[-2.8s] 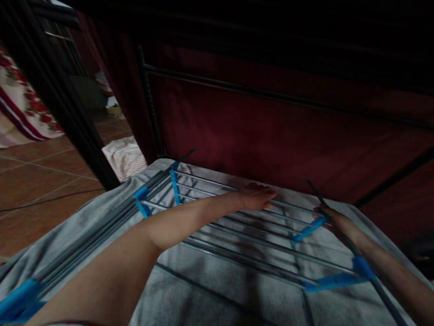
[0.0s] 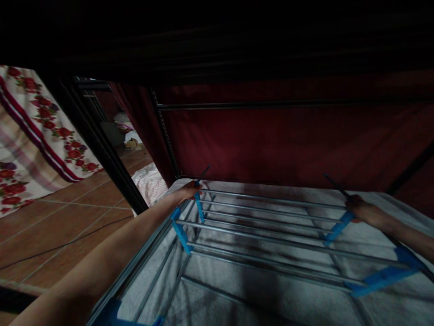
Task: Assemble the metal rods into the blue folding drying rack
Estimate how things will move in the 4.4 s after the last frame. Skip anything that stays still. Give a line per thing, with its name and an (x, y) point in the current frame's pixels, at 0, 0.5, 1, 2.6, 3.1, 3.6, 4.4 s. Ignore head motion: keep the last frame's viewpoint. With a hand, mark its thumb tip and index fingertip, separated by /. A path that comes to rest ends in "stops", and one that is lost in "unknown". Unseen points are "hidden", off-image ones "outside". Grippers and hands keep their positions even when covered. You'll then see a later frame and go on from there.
grey metal rod: (237, 305) (237, 305) (237, 305) (254, 309) (250, 301) (258, 306) (266, 291)
right hand: (352, 214)/(346, 212) (342, 191)/(340, 199) unknown

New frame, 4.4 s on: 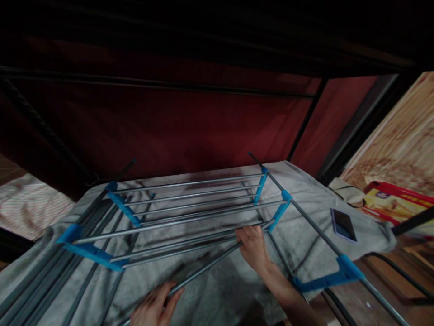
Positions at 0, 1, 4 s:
grey metal rod: (207, 265) (216, 247) (205, 253)
right hand: (244, 240)/(236, 236) (252, 230)/(243, 229) (243, 228)/(242, 222)

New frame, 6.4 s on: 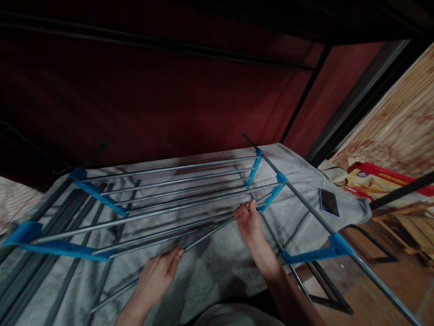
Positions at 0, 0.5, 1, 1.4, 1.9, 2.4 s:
grey metal rod: (203, 237) (203, 234) (201, 232) (202, 230) stops
left hand: (181, 252)/(184, 259) (179, 248)/(182, 250) (176, 247)/(180, 243) (176, 243)/(179, 248) (176, 241)/(179, 248) (174, 239)/(179, 239)

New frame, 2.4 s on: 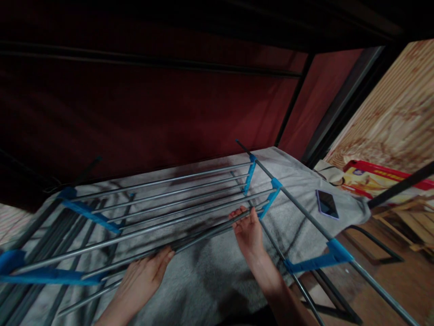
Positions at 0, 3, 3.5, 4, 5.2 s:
metal rack with blue brackets: (190, 217) (169, 227) hidden hidden (169, 227)
grey metal rod: (197, 241) hidden (167, 245) stops
left hand: (169, 256)/(174, 255) outside/(54, 276) unknown

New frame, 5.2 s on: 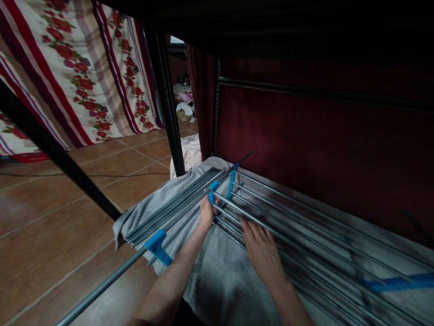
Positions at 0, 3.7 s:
metal rack with blue brackets: (271, 232) (293, 243)
left hand: (209, 191)/(215, 204) (204, 199)/(209, 205)

